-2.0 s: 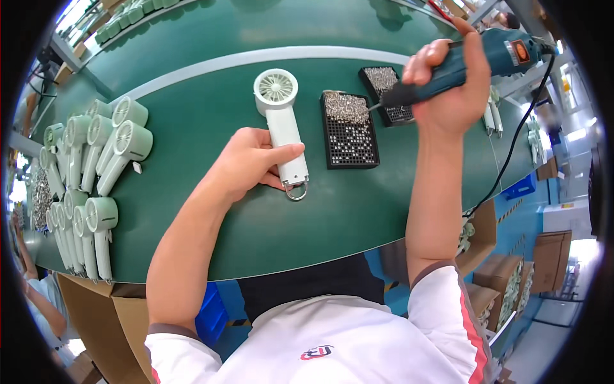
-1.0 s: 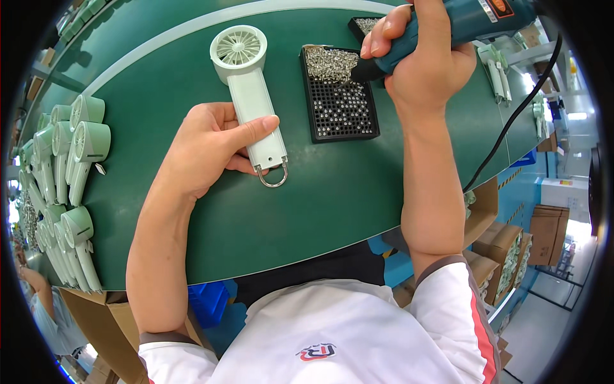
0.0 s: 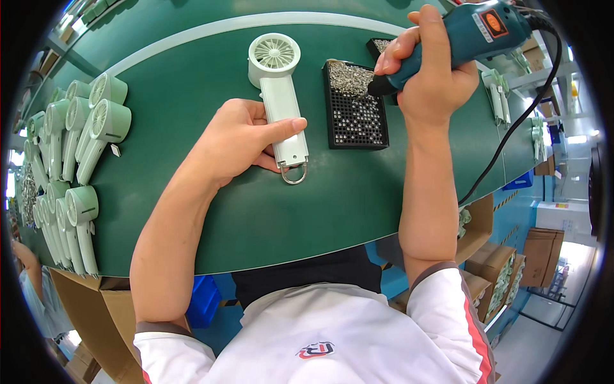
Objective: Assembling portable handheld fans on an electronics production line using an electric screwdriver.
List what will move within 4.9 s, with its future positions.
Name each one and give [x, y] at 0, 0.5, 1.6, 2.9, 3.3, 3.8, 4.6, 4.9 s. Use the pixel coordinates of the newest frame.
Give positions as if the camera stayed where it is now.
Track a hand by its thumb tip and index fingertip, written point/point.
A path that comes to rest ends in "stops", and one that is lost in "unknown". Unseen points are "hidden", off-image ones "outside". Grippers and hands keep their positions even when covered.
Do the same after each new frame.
mint green handheld fan: [282, 102] [281, 101] [283, 96] [289, 96] [288, 89] [291, 94] [322, 187] [312, 189]
teal electric screwdriver: [451, 46] [442, 100] [431, 67] [464, 103] [463, 119] stops
left hand: [305, 123]/[289, 132] [306, 125]/[292, 131] [307, 120]/[296, 129] [316, 125]/[301, 126] [316, 117]/[300, 126] [316, 115]/[285, 137] [274, 175]/[311, 123] [274, 175]/[302, 123]
right hand: [424, 5]/[408, 21] [497, 56]/[395, 18] [376, 55]/[355, 68] [459, 125]/[472, 117] [294, 176]/[322, 134] [303, 160]/[317, 143] [356, 225]/[350, 249] [374, 179]/[373, 169]

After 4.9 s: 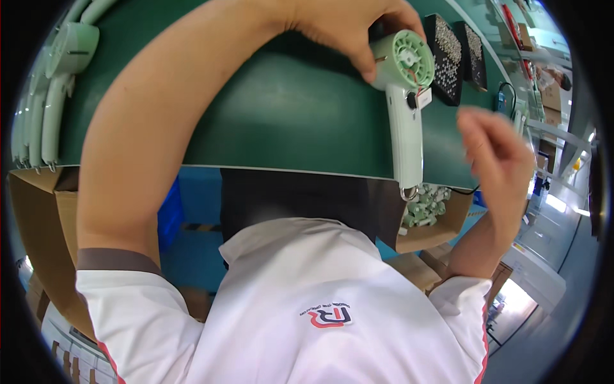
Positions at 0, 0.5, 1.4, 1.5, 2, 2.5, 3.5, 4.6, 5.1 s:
mint green handheld fan: [405, 108] [406, 108] [413, 114] [405, 115] [416, 115] [370, 109] [389, 104] [406, 109] [412, 105]
teal electric screwdriver: [501, 104] [501, 104] hidden hidden hidden hidden [499, 113] [561, 108] [544, 85]
left hand: [377, 74]/[418, 47] [369, 72]/[414, 41] [400, 84]/[439, 33] [402, 85]/[439, 31] [356, 56]/[387, 6] [360, 58]/[329, 19] [377, 84]/[415, 50] [391, 87]/[429, 55] [398, 90]/[433, 54]
right hand: [462, 127]/[461, 118] [413, 83]/[413, 34] [436, 76]/[434, 40] [445, 83]/[435, 39] [433, 75]/[439, 58] [433, 93]/[430, 70] [488, 121]/[496, 126] [569, 96]/[558, 82] [541, 52]/[528, 46]

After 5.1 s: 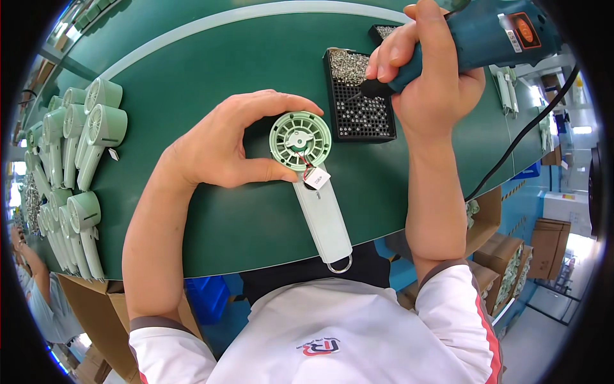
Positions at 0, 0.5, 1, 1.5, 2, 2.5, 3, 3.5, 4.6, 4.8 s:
mint green handheld fan: [314, 186] [314, 187] [314, 189] [313, 187] [315, 186] [313, 187] [316, 184] [329, 182] [315, 187] [316, 187]
teal electric screwdriver: [460, 46] [449, 41] [443, 40] [442, 38] [454, 40] [442, 83] [420, 44] [389, 94] [463, 38] [454, 40]
left hand: [296, 179]/[318, 115] [295, 178]/[318, 115] [292, 176]/[318, 115] [296, 175]/[316, 115] [297, 173]/[317, 113] [294, 175]/[317, 113] [296, 174]/[316, 116] [314, 177]/[327, 128] [293, 174]/[317, 114] [296, 172]/[318, 113]
right hand: [425, 3]/[407, 13] [411, 1]/[393, 13] [395, 3]/[382, 20] [402, 9]/[388, 13] [416, 7]/[400, 6] outside [357, 2]/[287, 21] [315, 69]/[308, 87] [427, 8]/[413, 5] [414, 0]/[399, 5]

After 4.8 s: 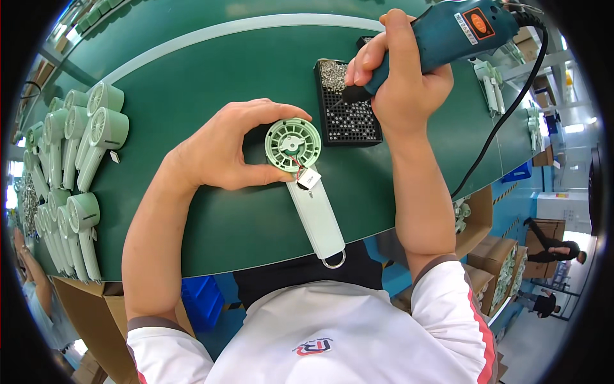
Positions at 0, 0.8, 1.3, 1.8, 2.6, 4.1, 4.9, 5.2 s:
teal electric screwdriver: [430, 48] [401, 42] [430, 37] [429, 38] [332, 22] [418, 43] [439, 46] [477, 87]
right hand: [393, 14]/[380, 19] [346, 30]/[342, 34] [385, 11]/[374, 11] outside [261, 29]/[270, 52] [378, 19]/[368, 28] [403, 20]/[386, 20] [493, 49]/[435, 21]

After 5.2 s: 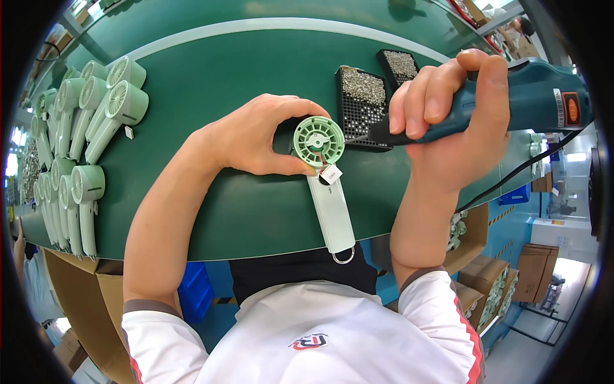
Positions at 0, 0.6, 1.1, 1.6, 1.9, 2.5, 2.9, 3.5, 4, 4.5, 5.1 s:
mint green handheld fan: [325, 185] [325, 184] [321, 187] [317, 184] [322, 181] [314, 149] [234, 128] [351, 136] [361, 138] [334, 136] [498, 110]
teal electric screwdriver: [485, 104] [464, 80] [399, 62] [387, 59] [515, 109] [449, 128] [454, 145] stops
left hand: [309, 170]/[327, 123] [308, 169]/[330, 121] [298, 172]/[319, 120] [299, 168]/[321, 120] [304, 166]/[323, 122] [299, 129]/[318, 91] [236, 101]/[307, 76] [299, 93]/[317, 87] [311, 143]/[322, 85] [298, 150]/[303, 81] [285, 102]/[290, 69]
right hand: [502, 72]/[456, 44] [443, 49]/[411, 34] [321, 86]/[338, 74] [322, 79]/[335, 73] [480, 73]/[457, 72] [441, 143]/[456, 143] [416, 156]/[423, 146] [393, 180]/[419, 148] [413, 175]/[424, 147] [371, 182]/[382, 141] [489, 123]/[500, 120]

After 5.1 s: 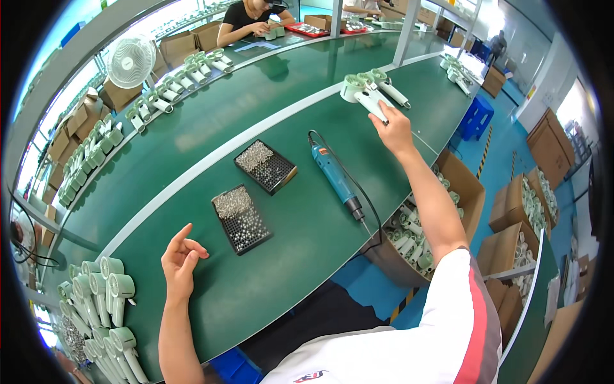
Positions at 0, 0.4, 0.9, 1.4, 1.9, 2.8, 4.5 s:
mint green handheld fan: [366, 98] [345, 95] [356, 97] [350, 107] stops
teal electric screwdriver: [336, 179] [336, 179] [336, 179] [336, 179] [336, 179] [336, 179] [216, 173]
mint green handheld fan: [127, 352] [127, 352] [127, 352] [128, 351] [146, 344] [192, 274] [198, 247]
left hand: [195, 250]/[189, 224] [202, 257]/[198, 238] [185, 274]/[176, 267] [141, 364]/[125, 359] [164, 350]/[150, 351] [209, 287]/[212, 281] [217, 255]/[222, 259]
right hand: [370, 115]/[378, 101] [358, 109]/[364, 99] [370, 107]/[372, 96] [336, 216]/[328, 210] [238, 326]/[227, 327] [216, 298]/[208, 287] [218, 134]/[208, 152]

